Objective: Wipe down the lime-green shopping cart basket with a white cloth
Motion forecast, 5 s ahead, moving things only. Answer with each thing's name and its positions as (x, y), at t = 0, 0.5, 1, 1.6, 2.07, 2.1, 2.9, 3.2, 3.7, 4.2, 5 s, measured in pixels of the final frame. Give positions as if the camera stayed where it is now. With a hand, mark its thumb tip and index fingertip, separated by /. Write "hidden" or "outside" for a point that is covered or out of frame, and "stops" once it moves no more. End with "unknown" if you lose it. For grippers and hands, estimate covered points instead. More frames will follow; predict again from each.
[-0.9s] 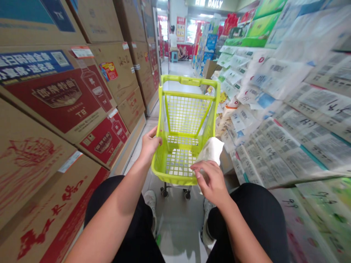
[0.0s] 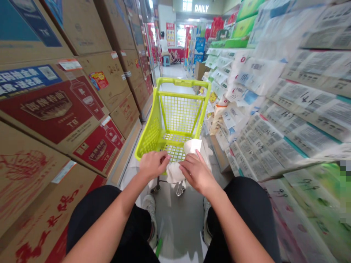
lime-green shopping cart: (175, 129) (172, 130) (174, 123) (181, 122) (188, 126) (188, 126) (189, 127) (189, 126) (190, 128) (187, 126) (183, 125)
white cloth: (184, 161) (190, 137) (171, 138) (179, 139) (214, 128) (214, 128) (208, 133) (173, 145) (169, 149) (193, 140) (171, 147)
left hand: (170, 156)/(165, 162) (145, 146)/(143, 152) (161, 149)/(163, 138) (153, 154)/(158, 141) (158, 155)/(155, 151) (158, 155)/(155, 152) (156, 156)/(152, 147) (157, 157)/(153, 152) (154, 158)/(154, 154) (151, 162)/(146, 157) (155, 159)/(155, 154)
right hand: (180, 168)/(178, 169) (190, 138)/(185, 136) (169, 143)/(167, 134) (164, 145)/(161, 136) (190, 131)/(192, 133) (192, 130)/(193, 133) (196, 129)/(197, 129) (164, 149)/(169, 144) (154, 158)/(162, 148) (174, 142)/(181, 140) (155, 158)/(158, 149)

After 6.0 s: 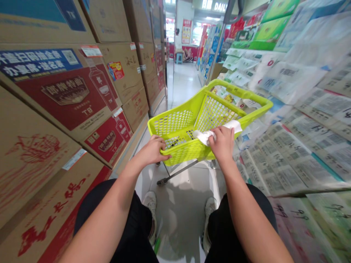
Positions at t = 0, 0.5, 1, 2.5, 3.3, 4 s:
lime-green shopping cart: (200, 126) (202, 126) (203, 125) (205, 124) (206, 124) (208, 123)
white cloth: (219, 133) (196, 145) (207, 140) (198, 142) stops
left hand: (171, 157)/(164, 154) (171, 157)/(166, 153) (168, 156)/(163, 152) (172, 152)/(171, 143) (167, 149)/(164, 149) (173, 151)/(170, 146)
right hand: (212, 136)/(210, 133) (187, 147)/(190, 144) (192, 144)/(198, 141) (191, 146)/(192, 137) (194, 145)/(197, 141) (195, 144)/(198, 138)

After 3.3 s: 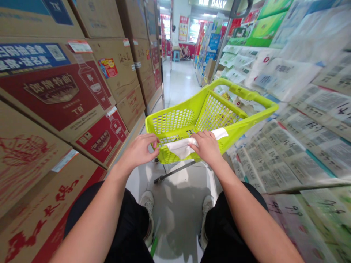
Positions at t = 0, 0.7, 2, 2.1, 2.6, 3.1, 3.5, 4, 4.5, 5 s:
lime-green shopping cart: (201, 123) (203, 121) (201, 123) (200, 123) (199, 123) (198, 123) (199, 122) (197, 121) (195, 121) (194, 119)
white cloth: (195, 142) (196, 140) (217, 133) (203, 136) (217, 132) (202, 135) (187, 140) (187, 138) (200, 133) (199, 133)
left hand: (161, 149)/(158, 149) (168, 150)/(165, 145) (162, 148)/(160, 144) (164, 149)/(160, 145) (164, 148)/(160, 147) (163, 149)/(159, 146) (167, 149)/(163, 147) (165, 149)/(162, 147) (161, 146)/(159, 143) (160, 147)/(162, 141)
right hand: (189, 144)/(192, 140) (190, 143)/(193, 136) (206, 132)/(211, 129) (192, 139)/(198, 133) (212, 128)/(215, 123) (197, 133)/(199, 130) (177, 144)/(181, 136) (182, 141)/(185, 134) (197, 138)/(199, 127) (187, 133)/(188, 124)

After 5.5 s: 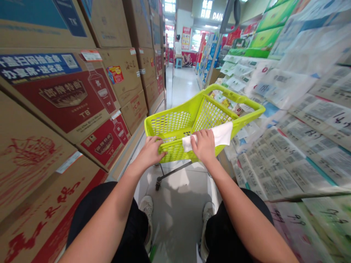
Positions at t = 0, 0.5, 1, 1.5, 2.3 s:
lime-green shopping cart: (196, 126) (198, 127) (199, 127) (202, 127) (209, 130)
white cloth: (208, 137) (225, 133) (217, 136) (192, 146) (195, 148)
left hand: (166, 152)/(164, 144) (164, 151)/(162, 146) (163, 151)/(160, 149) (168, 154)/(168, 150) (172, 155)/(172, 152)
right hand: (192, 138)/(193, 135) (210, 134)/(211, 132) (204, 138)/(202, 134) (182, 148)/(176, 143) (182, 150)/(181, 147)

